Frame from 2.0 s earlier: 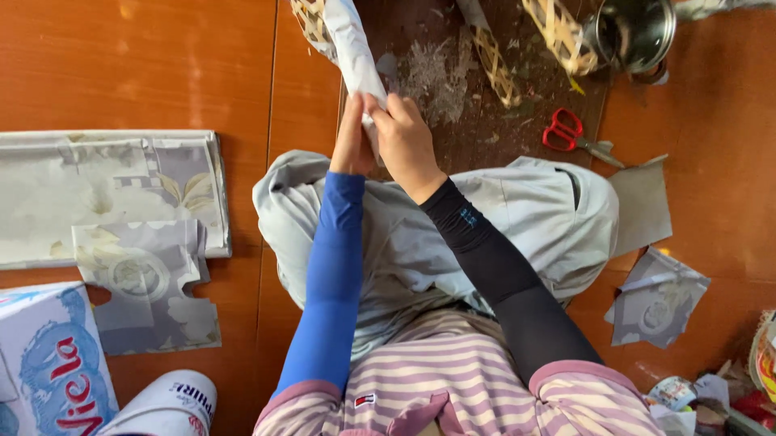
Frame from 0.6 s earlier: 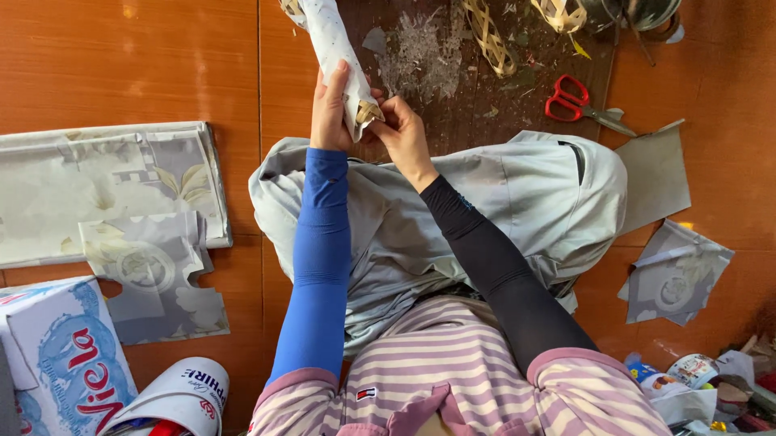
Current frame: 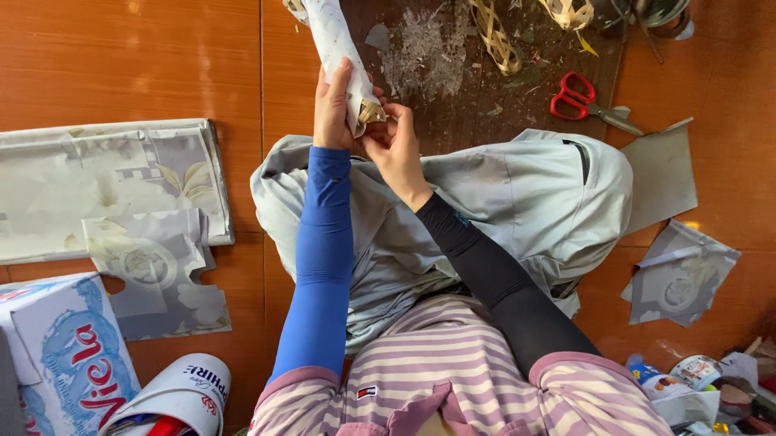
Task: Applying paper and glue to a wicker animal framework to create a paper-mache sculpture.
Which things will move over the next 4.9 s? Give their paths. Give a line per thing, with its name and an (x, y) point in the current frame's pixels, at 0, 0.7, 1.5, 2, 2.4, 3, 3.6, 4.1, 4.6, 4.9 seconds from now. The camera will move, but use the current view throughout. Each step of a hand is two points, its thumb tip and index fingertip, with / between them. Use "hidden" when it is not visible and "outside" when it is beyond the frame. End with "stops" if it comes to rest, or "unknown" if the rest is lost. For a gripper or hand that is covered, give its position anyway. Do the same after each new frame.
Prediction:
paper-covered wicker animal frame: (332, 42) (333, 30) (288, 24) (281, 29) (285, 20) (280, 22) (286, 22) (281, 16) outside outside
gray floral paper sheet: (679, 276) (679, 276) (680, 293) (671, 288) (680, 287) (667, 269) (660, 267) (655, 252) (564, 76) (421, 51)
left hand: (344, 60)/(348, 58) (336, 63)/(360, 74) (281, 66)/(299, 68) (277, 80)/(293, 68) (284, 73)/(298, 65) (278, 72)/(293, 63) (284, 71)/(298, 64) (281, 68)/(292, 60) (312, 51)/(337, 62) (322, 45)/(346, 57)
right hand: (367, 132)/(379, 110) (360, 125)/(368, 101) (625, 261)/(626, 268) (625, 270)/(644, 274) (636, 272)/(660, 268) (628, 269)/(629, 273) (618, 263)/(623, 268) (639, 257)/(625, 268) (496, 105)/(504, 109) (387, 96)/(395, 93)

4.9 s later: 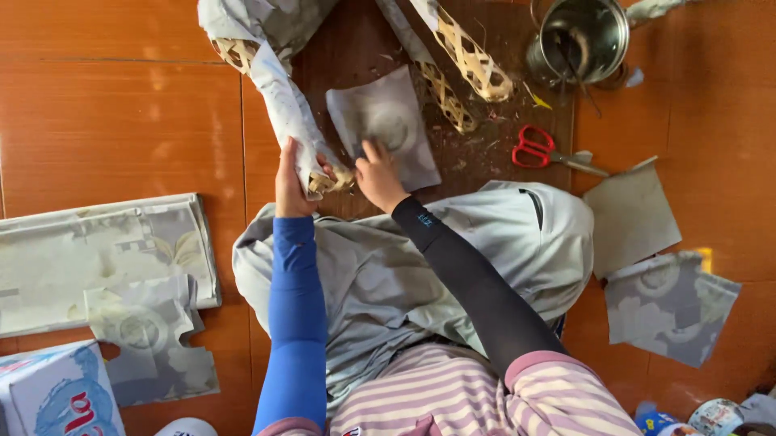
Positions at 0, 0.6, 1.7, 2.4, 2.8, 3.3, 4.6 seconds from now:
paper-covered wicker animal frame: (267, 67) (267, 41) (282, 89) (306, 134) (297, 124) (268, 85) (271, 86)
wooden glue brush: (576, 75) (602, 41) (417, 143) (355, 208) (399, 198) (340, 121) (433, 139)
left hand: (286, 140)/(311, 145) (282, 128)/(312, 140) (288, 116)/(313, 121) (289, 121)/(310, 123) (285, 119)/(311, 123) (278, 119)/(302, 125) (278, 115)/(304, 121)
right hand: (355, 170)/(362, 167) (611, 80)/(616, 82) (472, 169)/(452, 145) (426, 237)/(406, 215) (465, 223)/(456, 201) (379, 150)/(374, 120) (482, 171)/(478, 160)

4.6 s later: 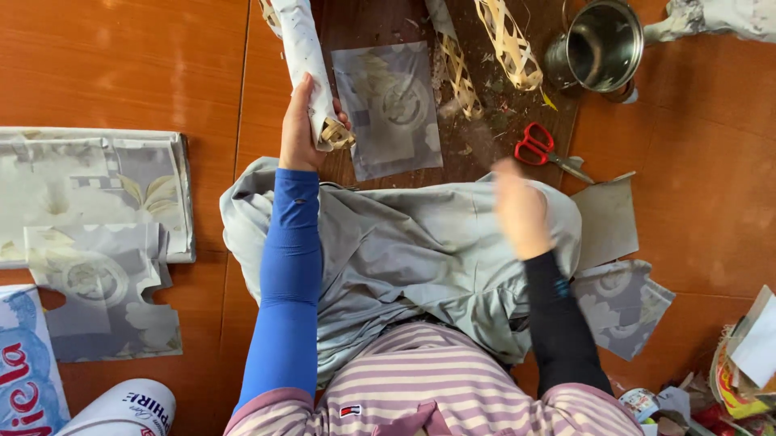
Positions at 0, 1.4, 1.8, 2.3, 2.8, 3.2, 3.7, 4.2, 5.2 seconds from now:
paper-covered wicker animal frame: (301, 42) (292, 55) (293, 25) outside outside outside outside outside (296, 35)
gray floral paper sheet: (388, 109) (387, 78) (426, 136) (337, 130) (322, 115) (313, 101) (311, 116) (286, 101) (318, 87)
wooden glue brush: (487, 145) (579, 84) stops
left hand: (302, 77)/(326, 90) (292, 84)/(320, 101) (302, 84)/(333, 105) (347, 100)/(353, 84) (372, 166)/(362, 123) (366, 194)/(357, 138) (365, 188)/(363, 149) (324, 97)/(284, 61) (343, 95)/(292, 73)
right hand: (501, 183)/(497, 171) (426, 111)/(428, 108) (442, 177)/(427, 168) outside/(319, 9) outside/(333, 1) outside (317, 48)/(322, 36) (306, 58)/(316, 48) (358, 98)/(347, 101)

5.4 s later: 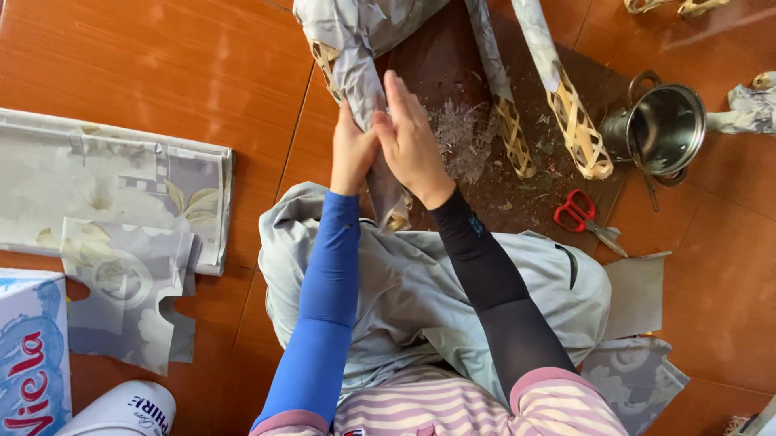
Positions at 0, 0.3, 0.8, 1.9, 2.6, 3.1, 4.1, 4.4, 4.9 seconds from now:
paper-covered wicker animal frame: (358, 48) (345, 33) (354, 69) (359, 84) (363, 102) (416, 101) stops
gray floral paper sheet: (363, 91) (348, 78) (373, 111) (371, 123) (391, 140) (445, 155) stops
plain gray paper sheet: (634, 294) (634, 294) (634, 294) (634, 294) (634, 294) (634, 294) (634, 294) (634, 294) (657, 309)
left hand: (384, 116)/(364, 92) (375, 114)/(374, 106) (383, 117)/(373, 97) (362, 127)/(397, 138) (323, 120)/(327, 135) (270, 209)/(266, 209) (480, 304)/(482, 287) (474, 294)/(476, 277) (442, 279)/(443, 265)
right hand: (376, 115)/(385, 83) (324, 86)/(352, 35) (425, 75)/(425, 59) (381, 84)/(394, 53) (470, 202)/(460, 190) (577, 279)/(586, 269) (560, 286)/(583, 284) (562, 286)/(569, 282) (617, 319)/(612, 320)

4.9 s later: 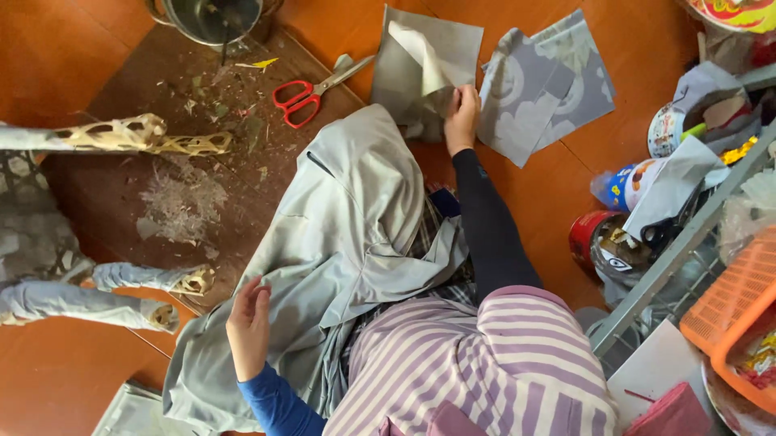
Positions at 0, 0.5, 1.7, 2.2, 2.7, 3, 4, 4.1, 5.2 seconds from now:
plain gray paper sheet: (424, 67) (369, 63) (170, 185) (184, 171) (195, 180) (179, 188) (190, 174) (190, 176) (189, 169)
wooden glue brush: (224, 42) hidden outside outside (245, 123) (163, 176) (244, 168) (272, 193) (193, 211)
left hand: (263, 292)/(258, 279) (256, 282)/(243, 265) (209, 212)/(214, 203) (229, 202)/(230, 201) (247, 211)/(245, 210) (236, 209)/(239, 204) stops
right hand: (459, 88)/(460, 93) (403, 85)/(399, 79) outside outside (299, 132)/(277, 122) (214, 185)/(184, 173) (264, 180)/(258, 166) (299, 202)/(282, 188) (228, 214)/(199, 204)

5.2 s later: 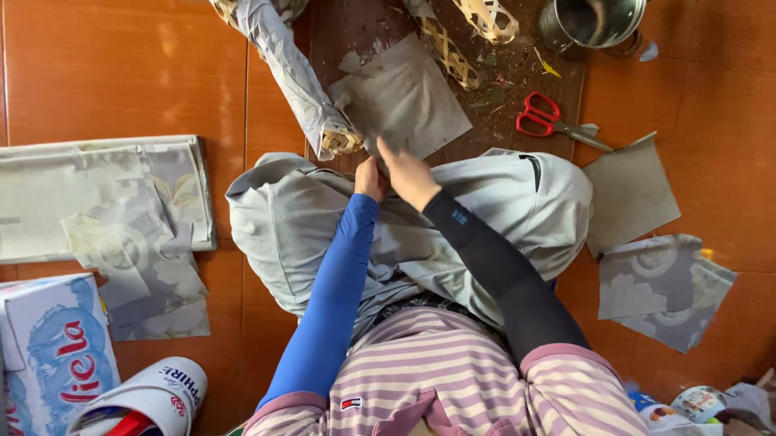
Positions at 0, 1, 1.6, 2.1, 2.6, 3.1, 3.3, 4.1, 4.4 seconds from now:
paper-covered wicker animal frame: (276, 42) (276, 42) (276, 42) (276, 42) (276, 42) (255, 25) (255, 26) (252, 26) (271, 54)
plain gray paper sheet: (400, 102) (386, 100) (356, 132) (318, 123) (317, 127) (311, 134) (314, 141) (330, 135) (331, 137)
wooden glue brush: (361, 124) (593, 37) stops
left hand: (377, 155)/(387, 150) (379, 148)/(394, 157) (366, 163)/(360, 157) (274, 88)/(274, 97) (277, 75)/(284, 95) (282, 84)/(295, 91) (273, 85)/(270, 82) (320, 104)/(315, 87) (318, 107)/(317, 96)
right hand: (394, 157)/(386, 130) (406, 152)/(385, 138) (347, 98)/(353, 95) (278, 9)/(301, 26) (285, 20)/(302, 23) (291, 87)/(301, 61) (294, 86)/(309, 64) (293, 79)/(302, 57) (301, 33)/(301, 11)

